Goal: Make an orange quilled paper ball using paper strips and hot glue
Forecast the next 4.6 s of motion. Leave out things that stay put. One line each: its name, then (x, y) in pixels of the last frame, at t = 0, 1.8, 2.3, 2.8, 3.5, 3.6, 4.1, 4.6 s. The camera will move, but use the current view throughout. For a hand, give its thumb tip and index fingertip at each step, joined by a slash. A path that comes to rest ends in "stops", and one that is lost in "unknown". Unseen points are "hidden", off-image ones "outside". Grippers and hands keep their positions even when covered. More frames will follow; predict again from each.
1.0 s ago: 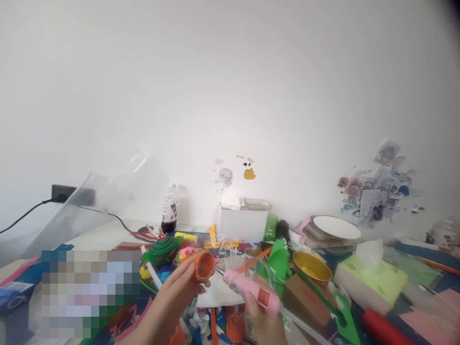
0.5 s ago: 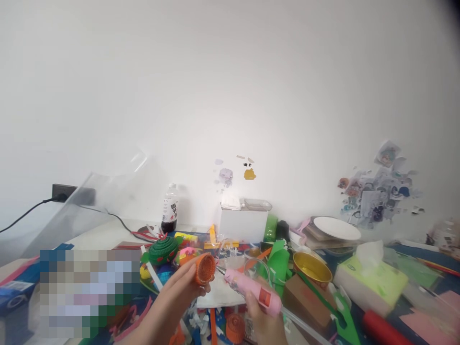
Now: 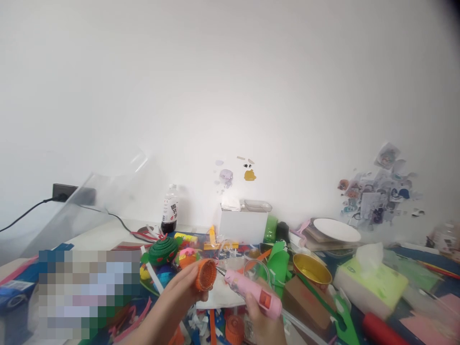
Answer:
pink hot glue gun: (253, 291) (254, 298) (254, 297) (253, 296) (252, 298) (251, 298) (249, 301) (241, 305)
orange quilled paper dome: (206, 274) hidden (202, 286) (202, 285) (202, 277) (201, 277) (201, 276) hidden
right hand: (246, 291)/(246, 291) (248, 299)/(246, 292) (247, 298)/(247, 290) (245, 297)/(244, 288) (244, 302)/(244, 292) (243, 302)/(245, 292) (240, 302)/(245, 307) (239, 305)/(246, 314)

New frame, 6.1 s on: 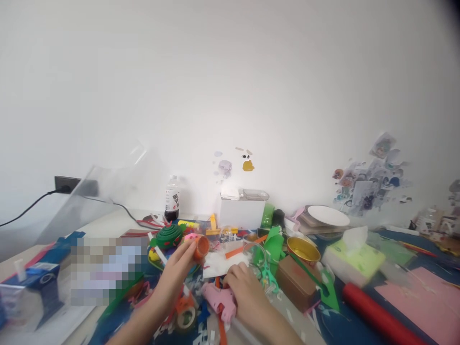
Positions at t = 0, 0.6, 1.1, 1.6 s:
orange quilled paper dome: (201, 248) (193, 245) (188, 239) (189, 238)
left hand: (197, 242)/(202, 238) (188, 238)/(194, 236) (181, 234)/(190, 234) (183, 233)/(191, 232)
right hand: (230, 294)/(225, 291) (261, 265)/(250, 255) (275, 261)/(268, 254) (234, 285)/(227, 290)

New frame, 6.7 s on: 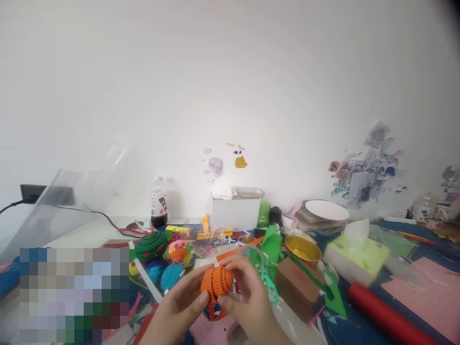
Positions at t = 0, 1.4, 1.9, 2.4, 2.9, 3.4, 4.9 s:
orange quilled paper dome: (209, 283) (205, 286) (206, 283) (206, 289) (206, 286) (206, 288) (188, 266)
orange quilled paper dome: (224, 281) (220, 282) (222, 280) (222, 286) (221, 283) (220, 285) (195, 261)
left hand: (211, 290)/(212, 268) (210, 294)/(212, 269) (209, 293)/(211, 264) (215, 295)/(216, 278) (211, 298)/(212, 270) (211, 301)/(213, 268) (189, 255)/(196, 251)
right hand: (219, 297)/(227, 273) (220, 295)/(219, 270) (219, 282)/(219, 271) (214, 294)/(215, 276) (218, 291)/(216, 267) (215, 294)/(214, 274) (208, 316)/(207, 313)

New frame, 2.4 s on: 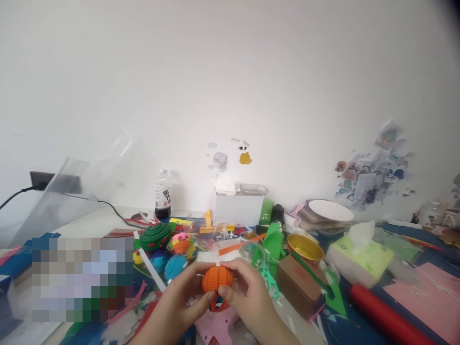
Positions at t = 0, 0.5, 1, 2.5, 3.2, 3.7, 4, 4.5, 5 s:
orange quilled paper dome: (209, 281) (208, 278) (209, 280) (191, 258) (197, 257) (210, 277) (211, 282) (209, 286) (206, 282)
orange quilled paper dome: (225, 279) (224, 276) (223, 278) (198, 253) (203, 253) (213, 260) (213, 263) (214, 268) (211, 267)
orange corrugated paper strip: hidden hidden hidden hidden (252, 243) (228, 273) (231, 271) (229, 278) (225, 280)
left hand: (217, 287)/(219, 271) (213, 290)/(214, 263) (214, 293)/(216, 261) (193, 247)/(199, 244) (193, 251)/(196, 238) (205, 265)/(209, 245) (203, 264)/(212, 248) (204, 264)/(205, 279) (201, 270)/(204, 274)
right hand: (217, 287)/(218, 269) (221, 284)/(219, 261) (218, 286)/(217, 267) (211, 308)/(209, 304) (269, 251)/(256, 248) (234, 268)/(234, 280) (229, 274)/(225, 274) (222, 282)/(219, 272) (219, 285)/(219, 279)

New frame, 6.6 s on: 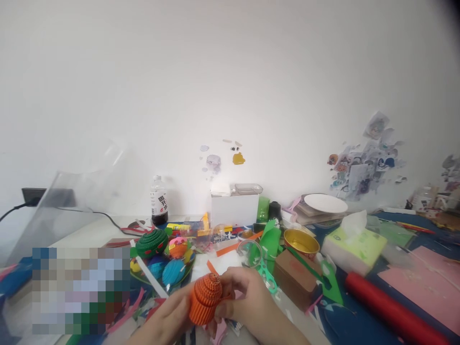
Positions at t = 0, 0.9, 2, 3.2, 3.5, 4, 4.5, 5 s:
orange quilled paper dome: (201, 310) (200, 292) (196, 322) (209, 289) (208, 294) (207, 295) (202, 311) (208, 299)
orange quilled paper dome: (208, 288) (202, 278) (198, 305) (211, 275) (211, 276) (210, 275) (209, 289) (212, 281)
orange corrugated paper strip: (214, 302) (216, 291) (212, 318) (223, 286) (219, 288) (217, 289) (210, 303) (212, 292)
left hand: (190, 295)/(203, 287) (196, 294)/(206, 268) (205, 337)/(210, 313) (211, 293)/(217, 269) (212, 284)/(221, 276) (205, 279)/(219, 285) (196, 283)/(223, 323) (210, 276)/(216, 275)
right hand: (213, 314)/(206, 297) (211, 295)/(212, 297) (213, 323)/(214, 327) (204, 294)/(223, 294) (209, 294)/(219, 294) (211, 288)/(222, 291) (215, 300)/(205, 302) (208, 285)/(219, 292)

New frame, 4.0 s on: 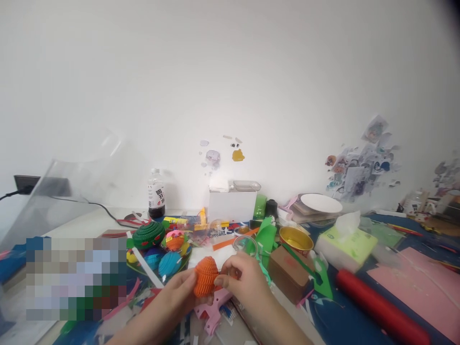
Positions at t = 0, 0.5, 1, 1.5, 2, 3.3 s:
orange quilled paper dome: (204, 286) (198, 300) (204, 289) (201, 280) (196, 281) (170, 275)
orange quilled paper dome: (208, 266) (206, 280) (209, 272) (205, 268) (193, 271) (172, 266)
orange corrugated paper strip: (213, 280) (206, 293) (208, 283) (217, 280) (210, 279) (204, 311)
left hand: (203, 270)/(216, 277) (194, 273)/(218, 313) (208, 268)/(213, 267) (204, 281)/(211, 253) (205, 287)/(203, 256) (177, 241)/(185, 259)
right hand: (209, 279)/(219, 282) (212, 290)/(202, 292) (205, 276)/(216, 283) (201, 285)/(209, 278) (212, 283)/(208, 281) (229, 308)/(211, 290)

